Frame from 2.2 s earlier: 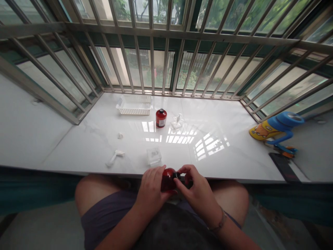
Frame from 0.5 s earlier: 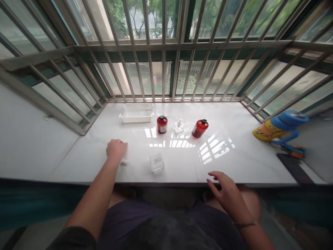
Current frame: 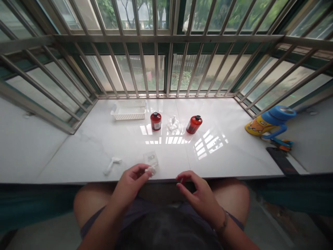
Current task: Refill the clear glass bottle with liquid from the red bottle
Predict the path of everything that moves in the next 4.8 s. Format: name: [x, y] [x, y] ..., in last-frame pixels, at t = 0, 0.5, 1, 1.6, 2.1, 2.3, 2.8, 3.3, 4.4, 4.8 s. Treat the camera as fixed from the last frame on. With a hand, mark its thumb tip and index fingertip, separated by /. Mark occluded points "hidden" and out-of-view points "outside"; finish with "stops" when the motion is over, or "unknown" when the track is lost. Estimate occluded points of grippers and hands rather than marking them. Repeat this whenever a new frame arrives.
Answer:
small crumpled white tissue: [150, 170] [162, 187] [165, 187] [163, 183] [161, 182] [162, 182] [162, 184] [162, 188] stops
left hand: [151, 171]/[150, 169] [163, 189]/[161, 180] [163, 191]/[163, 181] [162, 189]/[160, 186] [159, 183]/[157, 183] [160, 183]/[159, 184] [159, 180]/[160, 183] [160, 181]/[159, 184] [166, 197]/[159, 175] [168, 195]/[166, 186]
right hand: [178, 183]/[178, 180] [167, 185]/[169, 181] [170, 183]/[173, 178] [166, 190]/[169, 180] [165, 189]/[168, 181] [170, 183]/[170, 179] [165, 189]/[168, 183] [166, 187]/[170, 181] [170, 187]/[172, 182] [169, 188]/[171, 183]

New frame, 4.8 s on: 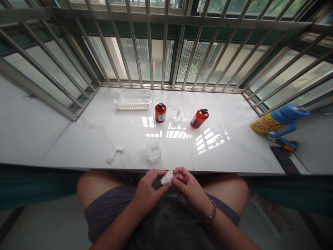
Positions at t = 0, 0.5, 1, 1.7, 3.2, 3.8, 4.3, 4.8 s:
small crumpled white tissue: [167, 178] [169, 181] [170, 179] [183, 166] [168, 168] [201, 155] [200, 155] [206, 154]
left hand: [171, 185]/[169, 176] [170, 187]/[171, 178] [170, 180]/[170, 180] [162, 175]/[161, 177] [98, 180]/[97, 184] stops
right hand: [172, 178]/[174, 174] [170, 182]/[173, 177] [168, 181]/[172, 175] [183, 166]/[188, 161] [166, 169]/[171, 160] [204, 150]/[208, 147] [201, 154]/[202, 150] [211, 151]/[213, 149]

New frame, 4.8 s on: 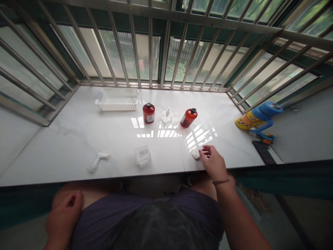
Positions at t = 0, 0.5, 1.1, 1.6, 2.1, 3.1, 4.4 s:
small crumpled white tissue: [196, 153] [217, 145] [183, 148] [204, 135] [167, 134] [173, 156] [158, 160]
right hand: [200, 151]/[203, 148] [217, 146]/[220, 143] [183, 151]/[182, 147] [202, 136]/[204, 132] [168, 136]/[166, 133] [173, 157]/[173, 153] [160, 162]/[157, 160]

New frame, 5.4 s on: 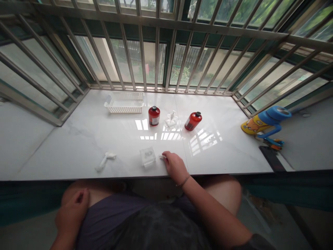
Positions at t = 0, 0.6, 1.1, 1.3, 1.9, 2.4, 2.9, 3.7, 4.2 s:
small crumpled white tissue: [163, 157] [209, 148] [148, 188] [170, 169] [208, 141] [153, 190] [159, 178] [147, 187] [124, 154]
left hand: [87, 190]/[85, 194] [87, 190]/[85, 193] [87, 189]/[86, 196] [87, 190]/[85, 195] [88, 190]/[86, 195] [87, 190]/[86, 195] [86, 191]/[86, 195] [144, 184]/[142, 185] [111, 164]/[107, 160]
right hand: [166, 158]/[163, 155] [211, 149]/[212, 145] [155, 188]/[149, 186] [173, 170]/[170, 169] [208, 141]/[208, 138] [156, 190]/[152, 187] [161, 176]/[162, 169] [153, 190]/[154, 185] [159, 195]/[159, 190]

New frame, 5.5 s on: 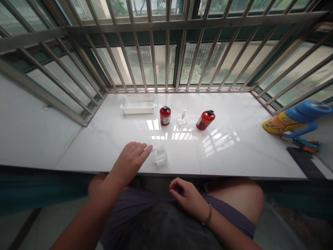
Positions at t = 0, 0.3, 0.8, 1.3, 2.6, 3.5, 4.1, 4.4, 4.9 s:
clear square glass bottle: [160, 156] [160, 156] [160, 156] [160, 156] [174, 159] stops
left hand: [144, 154]/[153, 148] [143, 153]/[154, 148] [147, 152]/[158, 148] [148, 151]/[161, 144] [176, 167]/[172, 149] [176, 167]/[172, 149] [176, 165]/[172, 149] [176, 166]/[172, 150] [175, 168]/[170, 148]
right hand: [171, 191]/[170, 190] [171, 191]/[170, 191] [172, 193]/[170, 192] [173, 198]/[170, 194] [182, 164]/[185, 154] [183, 170]/[186, 153] [176, 160]/[181, 147] [177, 159]/[179, 155] [177, 159]/[177, 155]

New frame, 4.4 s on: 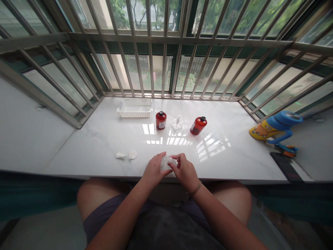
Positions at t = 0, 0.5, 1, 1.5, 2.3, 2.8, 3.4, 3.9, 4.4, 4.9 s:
clear square glass bottle: [168, 164] [169, 164] [208, 146] [212, 137] stops
folded white tissue: [121, 156] [121, 156] [121, 156] [121, 156] [121, 156] [123, 155] [162, 182] [163, 185] [164, 186] [158, 184]
left hand: [170, 170]/[167, 154] [169, 172]/[165, 152] [114, 191]/[112, 184] [98, 180]/[83, 184] [99, 172]/[101, 167] [125, 154]/[124, 156] [164, 185]/[163, 184] [163, 183]/[162, 184] [163, 188]/[161, 177] [154, 176]/[154, 178]
right hand: [171, 163]/[174, 159] [171, 163]/[172, 159] [210, 141]/[219, 140] [215, 132]/[223, 129] [189, 168]/[192, 166] [184, 181]/[184, 180] [161, 187]/[162, 183] [165, 182]/[165, 184] [167, 182]/[167, 186] [164, 187]/[166, 185]

